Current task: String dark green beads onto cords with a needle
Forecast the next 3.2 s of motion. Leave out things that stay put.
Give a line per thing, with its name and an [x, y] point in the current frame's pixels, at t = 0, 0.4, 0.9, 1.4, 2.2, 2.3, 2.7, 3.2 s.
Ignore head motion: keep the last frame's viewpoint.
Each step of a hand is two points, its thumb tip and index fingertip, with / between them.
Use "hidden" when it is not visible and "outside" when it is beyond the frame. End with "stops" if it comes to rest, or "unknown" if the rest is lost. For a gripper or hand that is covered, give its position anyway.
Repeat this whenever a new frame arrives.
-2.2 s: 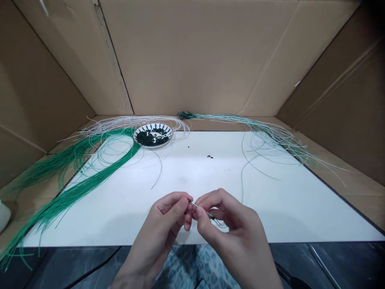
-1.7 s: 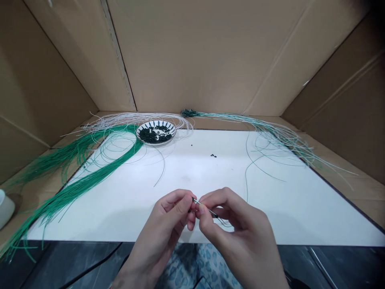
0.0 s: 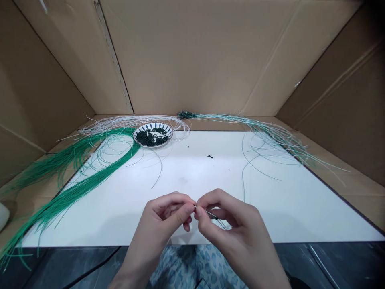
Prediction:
thin beaded cord with needle tip: [214, 217] [210, 211] [211, 211] [209, 209] [206, 208] [208, 208] [217, 221] [216, 223]
left hand: [198, 202]/[196, 216] [194, 193]/[195, 203] [194, 196]/[191, 199] [197, 198]/[195, 200] [189, 194]/[190, 201] [190, 195]/[191, 197] [197, 204]/[188, 197] [201, 207]/[188, 201]
right hand: [198, 211]/[196, 221] [192, 201]/[192, 213] [193, 200]/[194, 210] [193, 198]/[193, 208] [193, 201]/[191, 200] [195, 199]/[194, 206] [200, 212]/[203, 220] [200, 214]/[203, 225]

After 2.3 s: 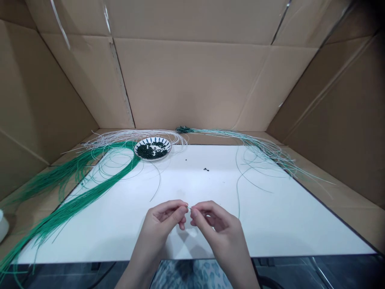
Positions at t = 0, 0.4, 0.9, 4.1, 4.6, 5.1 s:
thin beaded cord with needle tip: [203, 218] [211, 230] [210, 232] hidden [214, 235] [214, 235]
left hand: [187, 206]/[189, 209] [193, 214]/[185, 208] [196, 216]/[185, 211] [189, 239]/[188, 233] [193, 234]/[191, 227] [195, 231]/[195, 227]
right hand: [192, 210]/[191, 217] [196, 222]/[199, 229] [196, 224]/[198, 233] unknown

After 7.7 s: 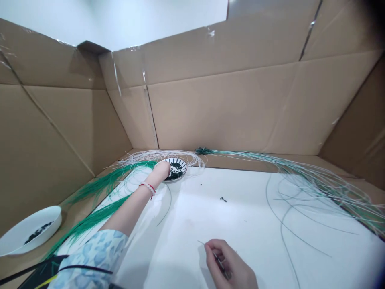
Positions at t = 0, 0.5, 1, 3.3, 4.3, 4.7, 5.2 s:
thin beaded cord with needle tip: hidden hidden [221, 265] hidden outside outside outside

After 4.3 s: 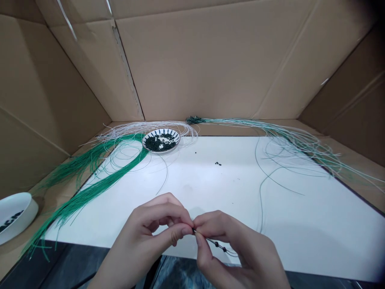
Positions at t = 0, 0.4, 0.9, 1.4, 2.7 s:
thin beaded cord with needle tip: [220, 246] [219, 244] [228, 243] [231, 238] [235, 236]
left hand: [191, 222]/[195, 237] [190, 222]/[196, 237] [195, 219]/[200, 231] [202, 214]/[205, 228] [195, 205]/[194, 199]
right hand: [201, 238]/[196, 245] [200, 236]/[195, 244] [204, 235]/[199, 234] [210, 225]/[209, 230] [210, 218]/[212, 228]

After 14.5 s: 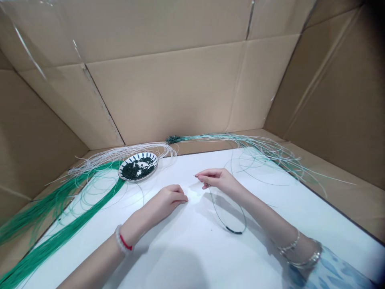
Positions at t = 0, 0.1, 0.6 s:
thin beaded cord with needle tip: [230, 228] [232, 234] [220, 231]
small cluster of dark green beads: [186, 201] [183, 209] [179, 203]
left hand: [182, 200]/[189, 206] [178, 206]/[187, 212] [180, 203]/[180, 207]
right hand: [196, 176]/[195, 177] [191, 187]/[191, 188] [182, 200]/[187, 204]

